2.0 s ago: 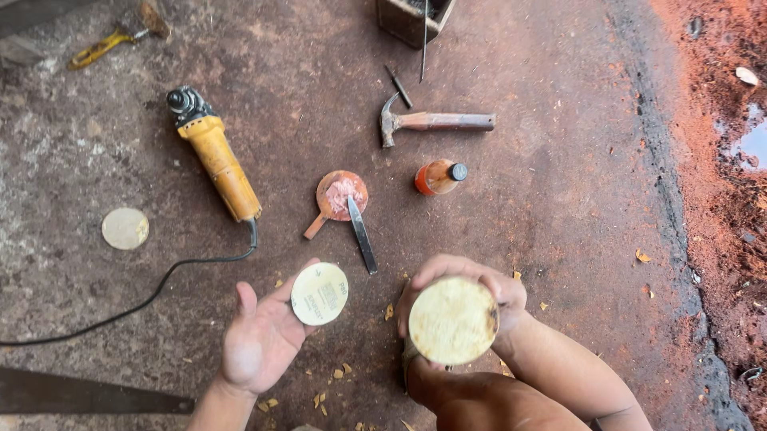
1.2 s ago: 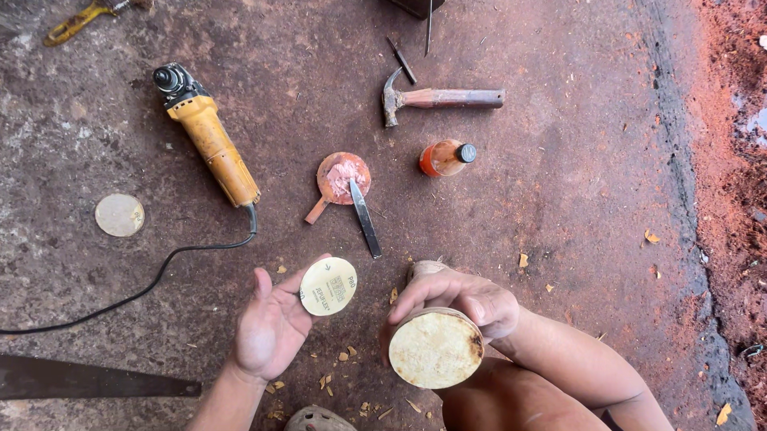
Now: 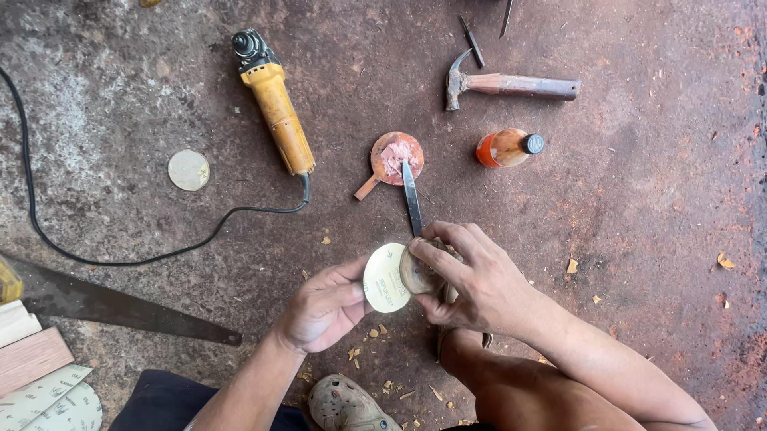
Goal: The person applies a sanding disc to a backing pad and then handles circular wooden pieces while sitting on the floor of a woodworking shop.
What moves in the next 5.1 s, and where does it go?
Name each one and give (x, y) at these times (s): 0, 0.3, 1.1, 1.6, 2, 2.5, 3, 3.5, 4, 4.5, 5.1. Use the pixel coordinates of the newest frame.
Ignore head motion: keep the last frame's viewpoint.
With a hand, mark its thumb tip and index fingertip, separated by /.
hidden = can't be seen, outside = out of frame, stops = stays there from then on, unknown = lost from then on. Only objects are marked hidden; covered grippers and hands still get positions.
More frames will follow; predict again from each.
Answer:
pale yellow printed sandpaper disc: (387, 278) (391, 275) (341, 294) hidden hidden hidden hidden hidden hidden hidden hidden
round stained backing pad: (419, 269) (415, 268) (463, 293) outside hidden hidden hidden hidden hidden hidden hidden
left hand: (363, 289)/(396, 254) (376, 288)/(393, 247) (330, 320)/(344, 264) unknown
right hand: (426, 297)/(412, 241) (424, 295)/(411, 244) (468, 325)/(472, 266) unknown

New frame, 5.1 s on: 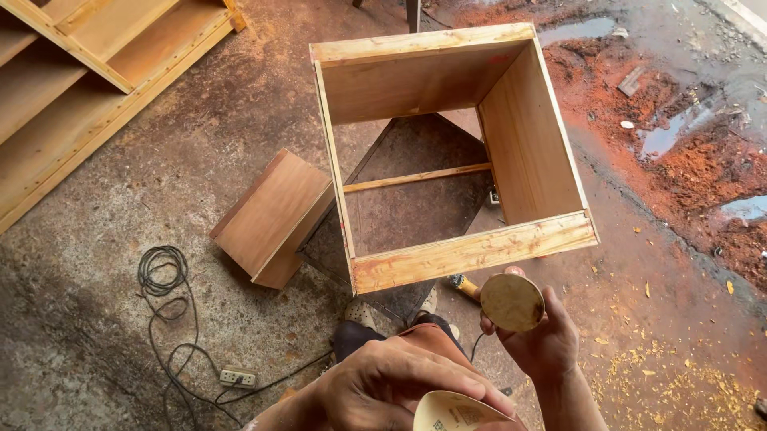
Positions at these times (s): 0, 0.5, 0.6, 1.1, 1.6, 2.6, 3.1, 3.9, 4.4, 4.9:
pale yellow printed sandpaper disc: (455, 417) outside outside (389, 422) (394, 419) outside outside outside (429, 418) (387, 291)
round stained backing pad: (512, 302) (475, 314) (469, 313) (460, 316) (465, 321) (465, 330) (466, 330) (470, 329) (471, 328) (488, 322)
left hand: outside/(475, 388) outside outside outside/(408, 387) outside/(411, 383) outside/(437, 408) outside/(444, 409) outside/(447, 399) outside/(442, 389) (365, 298)/(387, 265)
right hand: (552, 288)/(506, 274) (516, 295)/(471, 286) (507, 292)/(458, 290) (499, 294)/(445, 294) (503, 302)/(449, 298) (505, 312)/(455, 299) (505, 313)/(456, 302) (510, 313)/(458, 302) (509, 310)/(459, 298) (527, 319)/(479, 293)

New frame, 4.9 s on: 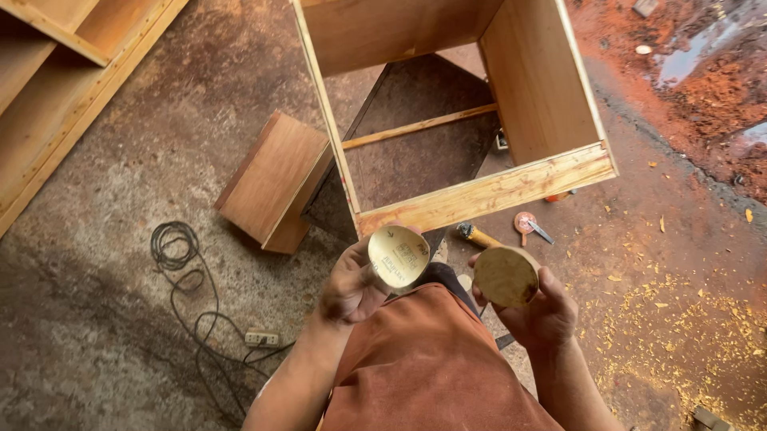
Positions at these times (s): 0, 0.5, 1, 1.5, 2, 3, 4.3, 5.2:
pale yellow printed sandpaper disc: (398, 255) (392, 246) (390, 243) (392, 300) (327, 401) (329, 358) (325, 354) (329, 351)
round stained backing pad: (506, 277) (446, 249) (451, 259) (459, 244) (424, 260) (433, 267) (436, 273) (436, 273)
left hand: (375, 265)/(395, 228) (382, 258)/(393, 228) (378, 255)/(389, 228) (373, 330)/(393, 277) outside/(331, 368) (289, 390)/(344, 312) (291, 377)/(329, 306) (297, 373)/(330, 305)
right hand: (547, 270)/(493, 248) (448, 275)/(452, 226) (451, 277)/(454, 236) (480, 251)/(458, 229) (444, 256)/(421, 235) (456, 259)/(431, 243) (458, 267)/(433, 248) (459, 265)/(434, 248)

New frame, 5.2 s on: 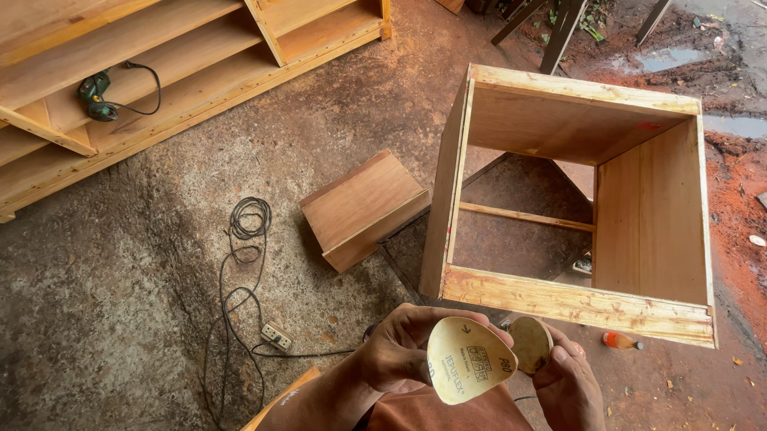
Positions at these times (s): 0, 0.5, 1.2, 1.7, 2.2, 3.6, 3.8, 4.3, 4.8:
pale yellow printed sandpaper disc: (470, 359) (468, 360) (474, 369) (468, 370) (204, 157) (457, 316) (484, 362) (504, 413) (487, 418)
left hand: (436, 364)/(480, 320) (435, 368)/(478, 322) (438, 374)/(494, 331) (433, 373)/(487, 329) (188, 165)/(192, 144) (418, 312)/(468, 289) (433, 365)/(494, 326) (449, 427)/(515, 381) (428, 422)/(511, 386)

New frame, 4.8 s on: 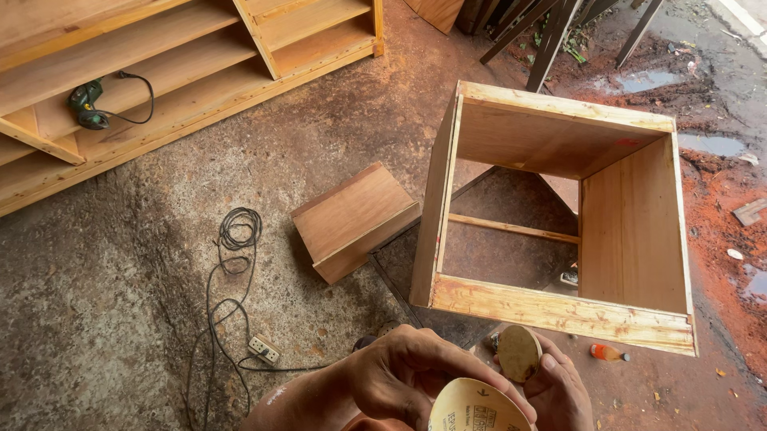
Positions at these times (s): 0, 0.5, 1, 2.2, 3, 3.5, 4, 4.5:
pale yellow printed sandpaper disc: (477, 414) (467, 410) (461, 404) (454, 415) (453, 419) (454, 416) stops
left hand: (421, 419)/(500, 384) (414, 416)/(483, 383) (411, 411)/(482, 375) (411, 424)/(478, 389) (407, 427)/(477, 393) (408, 425)/(480, 393) (406, 426)/(478, 389) (404, 420)/(478, 382)

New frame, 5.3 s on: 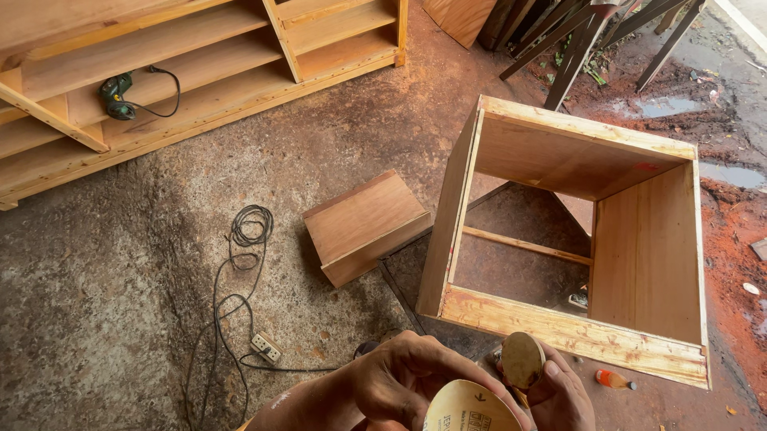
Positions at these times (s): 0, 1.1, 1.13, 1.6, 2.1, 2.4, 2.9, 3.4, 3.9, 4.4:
pale yellow printed sandpaper disc: (471, 413) (499, 402) (503, 407) (503, 401) (483, 396) (481, 405) (483, 411) stops
round stained backing pad: (523, 360) (527, 358) (527, 358) (527, 359) (530, 366) (534, 369) (540, 379) stops
left hand: (416, 425)/(490, 381) (449, 416)/(511, 368) (451, 423)/(515, 378) (461, 412)/(515, 370) (442, 398)/(501, 360) (434, 413)/(501, 379) (434, 416)/(505, 389) stops
right hand: (551, 361)/(525, 339) (556, 364)/(530, 341) (557, 365)/(530, 341) (558, 368)/(530, 343) (560, 370)/(532, 343) (569, 376)/(537, 346) (579, 381)/(539, 356) stops

